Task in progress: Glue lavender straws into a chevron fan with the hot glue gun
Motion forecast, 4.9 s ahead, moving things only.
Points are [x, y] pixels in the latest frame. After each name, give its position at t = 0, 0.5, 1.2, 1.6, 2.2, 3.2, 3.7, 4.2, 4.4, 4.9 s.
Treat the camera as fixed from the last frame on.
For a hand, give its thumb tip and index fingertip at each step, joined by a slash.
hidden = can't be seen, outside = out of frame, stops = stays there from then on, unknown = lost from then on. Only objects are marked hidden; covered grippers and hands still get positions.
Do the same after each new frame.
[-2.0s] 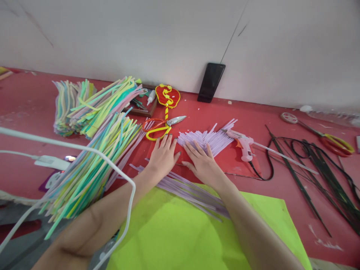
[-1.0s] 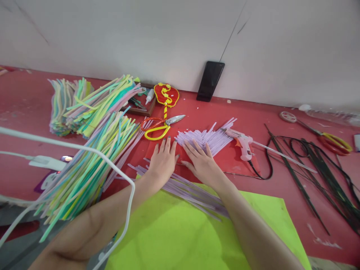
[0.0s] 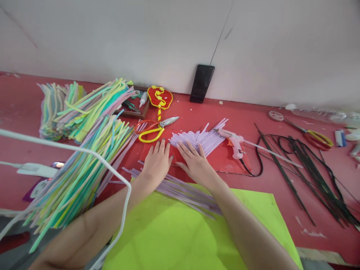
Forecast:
lavender chevron fan of straws: [197, 142] [197, 142] [197, 142] [197, 142] [197, 142] [197, 142] [197, 142] [204, 145] [204, 144] [208, 144]
pink hot glue gun: [235, 142] [235, 142] [235, 140] [239, 137] [250, 141] [250, 139] [257, 146] stops
left hand: [170, 156]/[169, 144] [175, 148]/[176, 136] [205, 165]/[206, 151] [200, 160]/[203, 146] [199, 160]/[203, 148] [205, 162]/[209, 153] [197, 155]/[201, 144] [196, 150]/[199, 140] [197, 151]/[202, 141] [201, 153]/[207, 143]
right hand: [177, 163]/[176, 145] [223, 142]/[217, 135] [234, 146]/[236, 148] [238, 144]/[237, 146] [248, 146]/[249, 149] [246, 142]/[247, 145] [236, 147]/[231, 147] [218, 148]/[217, 142] [216, 147]/[215, 143] [208, 150]/[206, 144]

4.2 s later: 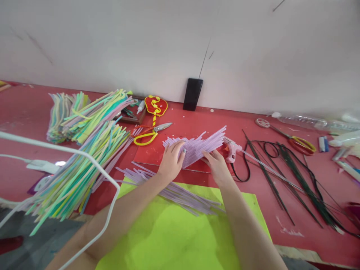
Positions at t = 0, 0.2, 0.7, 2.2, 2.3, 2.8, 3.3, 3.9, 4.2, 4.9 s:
lavender chevron fan of straws: [192, 149] [192, 147] [195, 147] [218, 141] [217, 141] [213, 141] stops
left hand: [183, 152]/[186, 143] [184, 152]/[188, 144] [187, 154]/[192, 146] [193, 164]/[200, 159] [194, 165]/[199, 163] [192, 167]/[186, 150] [184, 158]/[177, 144] [192, 167]/[191, 150] [189, 163]/[184, 146] [182, 150]/[175, 139]
right hand: [201, 150]/[202, 146] [200, 149]/[200, 146] [193, 152]/[193, 147] [214, 146]/[220, 137] [215, 146]/[221, 137] [214, 147]/[218, 138] [213, 147]/[217, 139] [212, 147]/[216, 139] [212, 147]/[216, 139] [213, 147]/[215, 142]

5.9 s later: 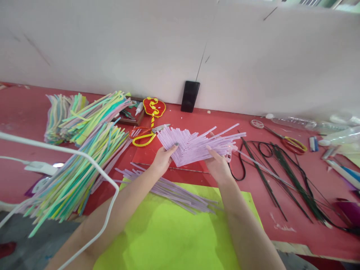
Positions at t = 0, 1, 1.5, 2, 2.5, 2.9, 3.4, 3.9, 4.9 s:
left hand: [179, 144]/[178, 143] [184, 150]/[181, 144] [172, 142]/[168, 134] [180, 149]/[182, 149] [180, 148]/[182, 149] [177, 147]/[178, 146] [180, 150]/[183, 149] [181, 150]/[183, 150] [165, 138]/[165, 137]
right hand: [208, 147]/[211, 137] [198, 148]/[200, 144] [202, 147]/[203, 142] [200, 148]/[201, 142] [200, 148]/[200, 143] [201, 147]/[203, 142] [195, 150]/[195, 145] [196, 149]/[196, 145] [201, 147]/[203, 143]

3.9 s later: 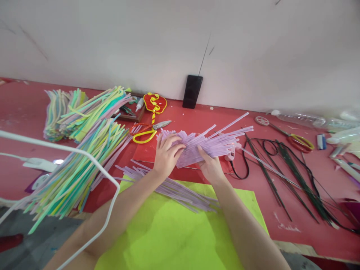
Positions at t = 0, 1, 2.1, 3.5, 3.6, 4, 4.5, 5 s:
lavender chevron fan of straws: [193, 148] [195, 146] [184, 144] [186, 144] [186, 144] [186, 143] [186, 140] [184, 139]
left hand: [182, 148]/[185, 148] [167, 135]/[166, 134] [166, 138]/[160, 128] [180, 154]/[184, 143] [182, 157]/[186, 146] [183, 158]/[187, 147] [181, 154]/[185, 143] [181, 153]/[184, 143]
right hand: [198, 147]/[198, 142] [204, 145]/[205, 140] [206, 143]/[208, 135] [196, 151]/[195, 141] [196, 151]/[195, 141] [197, 149]/[198, 138] [197, 149]/[199, 138] [202, 146]/[199, 145]

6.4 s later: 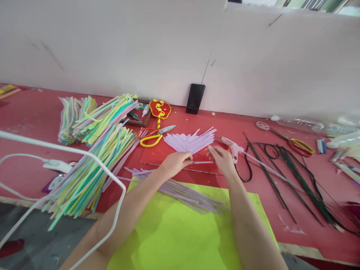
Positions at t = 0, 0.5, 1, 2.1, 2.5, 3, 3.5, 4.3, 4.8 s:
single lavender straw: [190, 163] [192, 157] stops
left hand: [192, 162]/[191, 162] [191, 159]/[191, 158] [191, 157]/[191, 156] [185, 159]/[186, 160] stops
right hand: [208, 147]/[207, 153] [211, 152]/[211, 151] [203, 151]/[201, 157] [201, 150]/[204, 154] [204, 151]/[207, 154] [209, 149]/[210, 153] [203, 148]/[206, 155] [203, 150]/[204, 156] [202, 149]/[203, 155]

